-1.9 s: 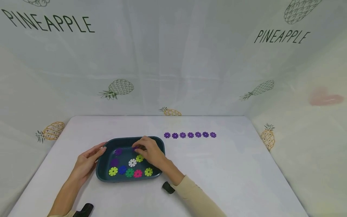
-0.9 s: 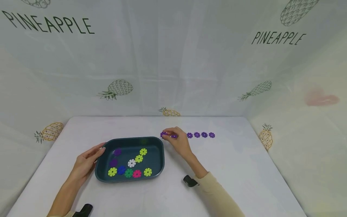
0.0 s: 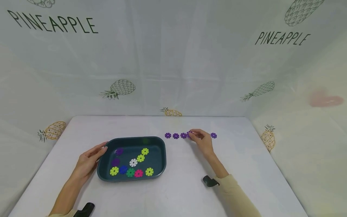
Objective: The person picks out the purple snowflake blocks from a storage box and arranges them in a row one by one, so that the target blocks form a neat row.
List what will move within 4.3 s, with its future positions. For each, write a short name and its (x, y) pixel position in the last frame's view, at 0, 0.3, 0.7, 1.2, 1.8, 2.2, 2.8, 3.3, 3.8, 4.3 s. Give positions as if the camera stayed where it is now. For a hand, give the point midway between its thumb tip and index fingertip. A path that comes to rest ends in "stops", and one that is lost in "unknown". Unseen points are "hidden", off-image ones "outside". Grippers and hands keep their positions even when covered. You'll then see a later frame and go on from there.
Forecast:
purple snowflake block: (189, 134) (200, 133) (212, 132) (220, 134) stops
right hand: (191, 134) (203, 133) (216, 133) (224, 134) (225, 135) (225, 135) (217, 134) (203, 131) (188, 128) (170, 126)

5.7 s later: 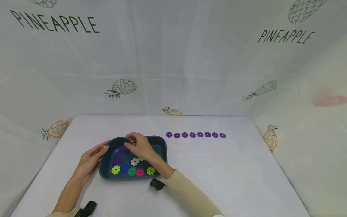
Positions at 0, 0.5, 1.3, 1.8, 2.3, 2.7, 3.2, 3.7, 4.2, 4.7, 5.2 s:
purple snowflake block: (121, 151) (121, 151) (120, 152) (120, 153) (121, 151) (124, 147) (138, 140) (154, 134) (173, 129) (190, 128) (206, 130)
right hand: (124, 143) (118, 149) (117, 156) (117, 158) (116, 154) (118, 151) (135, 142) (154, 134) (173, 128) (192, 128) (208, 130)

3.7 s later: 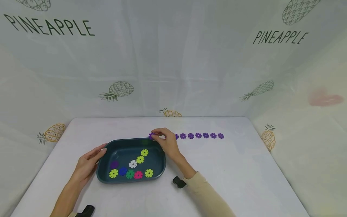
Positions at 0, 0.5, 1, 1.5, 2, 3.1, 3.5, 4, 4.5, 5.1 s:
purple snowflake block: (152, 136) (170, 130) (188, 129) (203, 131) (220, 133) (228, 136) stops
right hand: (151, 135) (171, 130) (189, 129) (206, 131) (223, 133) (232, 136) (226, 132) (211, 130) (194, 128) (168, 128)

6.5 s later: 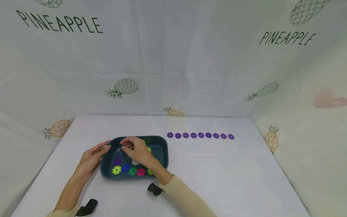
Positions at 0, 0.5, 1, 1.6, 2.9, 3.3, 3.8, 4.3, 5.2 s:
purple snowflake block: (118, 162) (118, 162) (117, 163) (118, 163) (130, 148) (142, 144) (155, 138) (170, 133) (201, 131)
right hand: (120, 148) (117, 156) (114, 165) (115, 166) (127, 151) (140, 146) (154, 139) (170, 133) (203, 131)

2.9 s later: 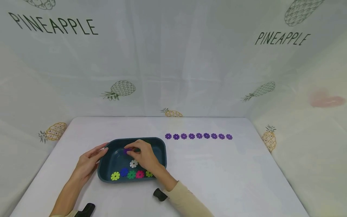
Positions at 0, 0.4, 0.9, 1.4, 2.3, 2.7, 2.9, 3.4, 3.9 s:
purple snowflake block: (127, 150) (140, 146) (153, 140) (167, 134) (199, 131) (214, 130) (220, 131) (233, 134) (238, 137)
right hand: (124, 153) (137, 148) (151, 140) (167, 134) (201, 132) (217, 130) (223, 132) (237, 135) (242, 137)

